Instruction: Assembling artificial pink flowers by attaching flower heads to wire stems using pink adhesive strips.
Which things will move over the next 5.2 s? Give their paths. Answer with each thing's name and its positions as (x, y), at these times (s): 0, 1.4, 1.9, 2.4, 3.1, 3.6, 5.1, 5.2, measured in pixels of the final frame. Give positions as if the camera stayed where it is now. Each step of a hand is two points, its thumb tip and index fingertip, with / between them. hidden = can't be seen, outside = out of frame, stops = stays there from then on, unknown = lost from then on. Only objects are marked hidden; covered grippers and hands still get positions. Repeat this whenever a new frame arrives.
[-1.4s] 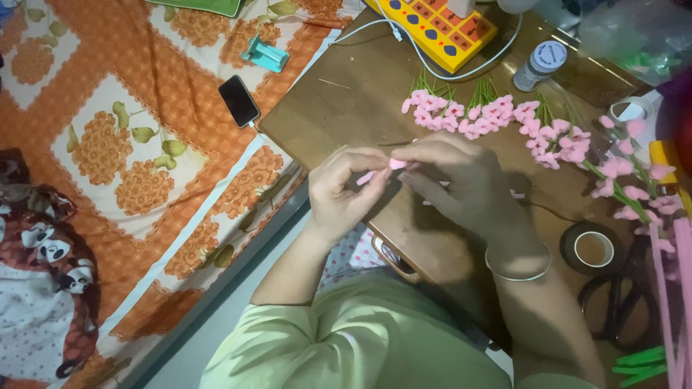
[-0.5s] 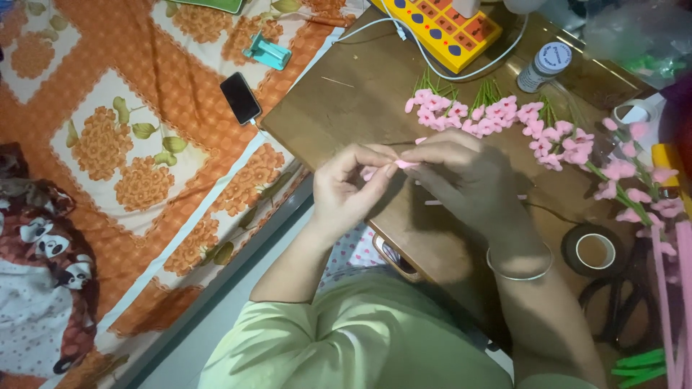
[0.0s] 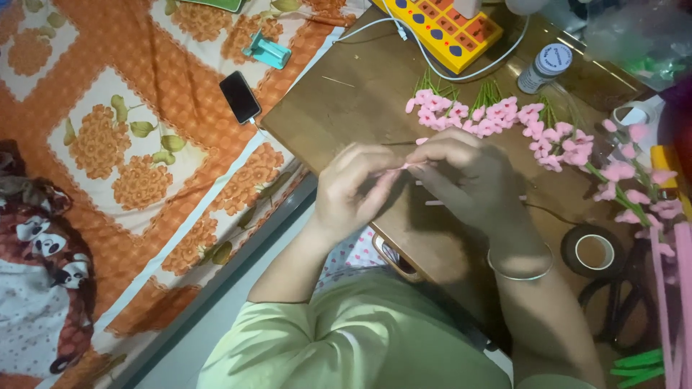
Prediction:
pink pipe-cleaner flower bud: (401, 166) (393, 152) (387, 164) (388, 157) (390, 159) (389, 167) (398, 163) (399, 164)
left hand: (398, 170)/(401, 163) (392, 161)/(394, 156) (395, 165)/(397, 159) (394, 164)/(386, 155) (389, 161)/(392, 153) (397, 171)/(398, 164) (402, 164)/(403, 148) (404, 166)/(404, 152)
right hand: (413, 161)/(407, 161) (403, 162)/(400, 165) (405, 163)/(404, 155) (404, 159)/(399, 156) (394, 160)/(397, 162) (399, 168)/(401, 172) (416, 162)/(409, 156) (415, 160)/(411, 155)

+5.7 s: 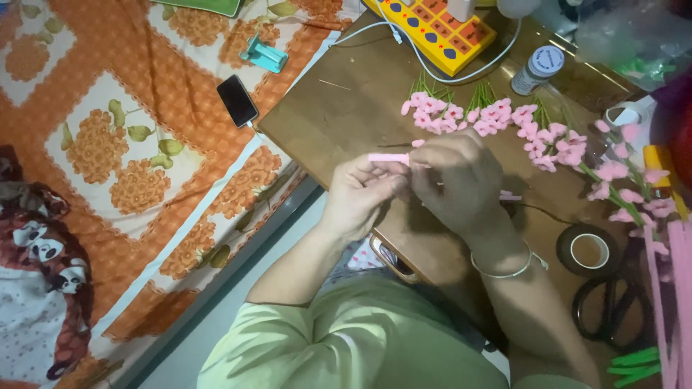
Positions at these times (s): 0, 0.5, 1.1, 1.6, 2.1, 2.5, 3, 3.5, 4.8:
left hand: (409, 179)/(404, 170) (395, 169)/(399, 162) (396, 162)/(401, 164) (404, 164)/(405, 160) (406, 161)/(404, 156) (405, 169)/(400, 162) (392, 154)/(390, 152) (392, 161)/(390, 156) (400, 172)/(388, 170)
right hand: (414, 155)/(408, 149) (411, 157)/(413, 162) (401, 168)/(402, 162) (408, 159)/(406, 159) (407, 159)/(408, 153) (412, 163)/(412, 158) (414, 156)/(410, 145) (421, 155)/(419, 144) (426, 159)/(421, 138)

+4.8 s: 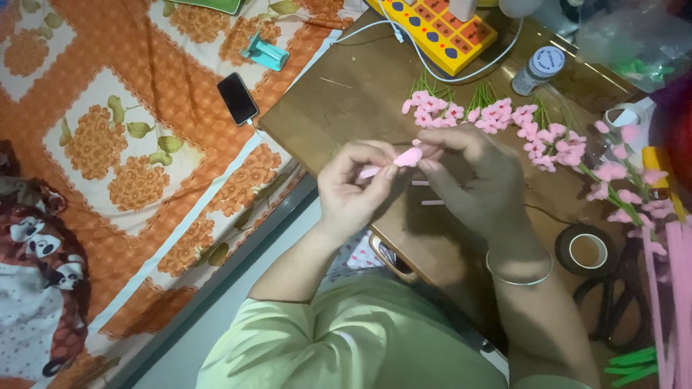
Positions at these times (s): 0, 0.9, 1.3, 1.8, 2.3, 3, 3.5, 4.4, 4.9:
pink pipe-cleaner flower bud: (402, 161) (404, 162) (405, 160) (407, 155) (410, 155) (583, 139) (554, 146) (570, 157) (641, 196)
roll of brown floral tape: (585, 251) (585, 251) (585, 251) (585, 251) (585, 251) (585, 251) (585, 251) (585, 246) (612, 241)
short pink pipe cleaner: (421, 183) (421, 183) (421, 183) (421, 183) (421, 183) (421, 183) (478, 164) (472, 170) (469, 172)
left hand: (400, 169)/(387, 167) (391, 167)/(395, 162) (392, 162)/(401, 154) (393, 161)/(400, 153) (401, 157)/(405, 152) (417, 182)/(411, 183) (433, 173)/(432, 161) (491, 177)/(488, 166) (456, 132)/(459, 114)
right hand: (426, 155)/(422, 134) (419, 155)/(412, 152) (420, 156)/(413, 157) (412, 163)/(408, 142) (415, 153)/(411, 147) (589, 137)/(631, 123) (548, 139)/(582, 124) (572, 145)/(596, 135) (666, 176)/(683, 170)

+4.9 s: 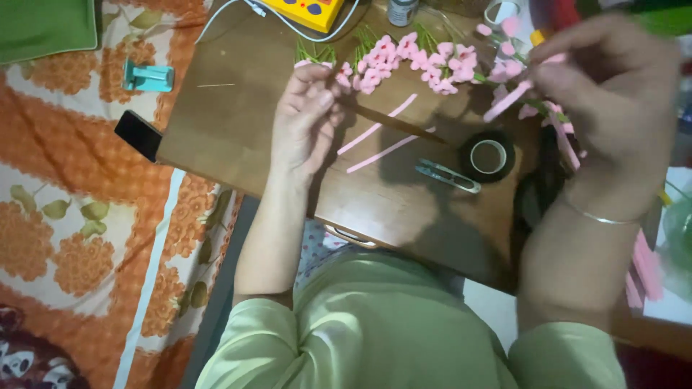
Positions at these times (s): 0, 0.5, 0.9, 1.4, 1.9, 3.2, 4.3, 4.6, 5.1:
pink pipe-cleaner flower bud: (519, 92) (476, 165) (479, 132) (489, 123) (489, 125) (307, 122) (293, 124) (290, 128) (282, 138)
roll of brown floral tape: (487, 157) (482, 164) (483, 154) (479, 152) (484, 146) (475, 148) stops
left hand: (333, 96)/(328, 75) (288, 75)/(275, 56) (259, 74)/(240, 62) (267, 81)/(234, 70) (244, 75)/(229, 50) (313, 137)/(311, 110) (298, 129)/(291, 121) (297, 131)/(291, 129) (297, 135)/(294, 132)
right hand: (532, 65)/(545, 52) (479, 148)/(474, 152) (478, 114)/(476, 115) (491, 106)/(486, 106) (491, 108)/(487, 107) (310, 125)/(311, 108) (295, 124)/(288, 100) (297, 121)/(286, 105) (291, 126)/(277, 119)

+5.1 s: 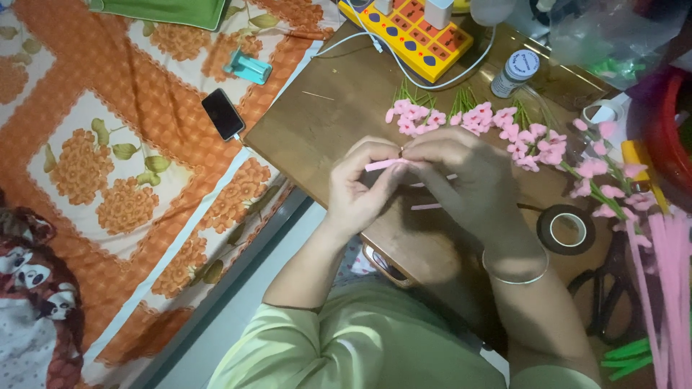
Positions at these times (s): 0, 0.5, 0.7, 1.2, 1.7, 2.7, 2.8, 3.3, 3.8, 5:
right hand: (408, 156)/(401, 146) (412, 161)/(404, 148) (416, 159)/(404, 145) (414, 164)/(409, 155) (416, 159)/(410, 161) (416, 154)/(409, 154) (415, 152)/(408, 153) (415, 153)/(410, 156) (415, 154)/(409, 157) (417, 163)/(414, 154)

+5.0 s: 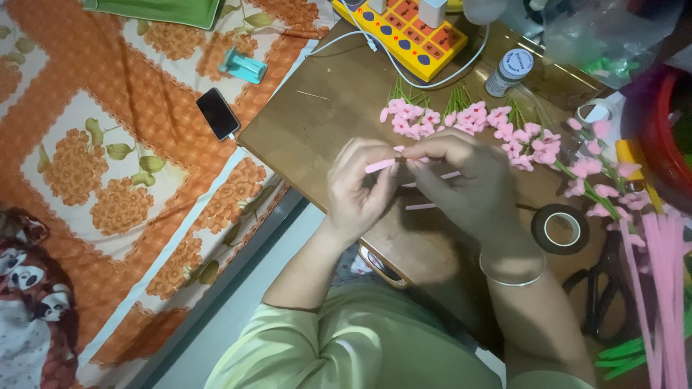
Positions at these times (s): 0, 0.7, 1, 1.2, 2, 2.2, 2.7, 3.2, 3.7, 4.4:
right hand: (410, 164)/(408, 155) (406, 155)/(404, 148) (405, 157)/(400, 154) (400, 158)/(399, 155) (405, 161)/(402, 147) (407, 158)/(405, 152) (398, 160)/(400, 155) (405, 159)/(396, 148) (406, 155)/(402, 156) (408, 163)/(407, 130)

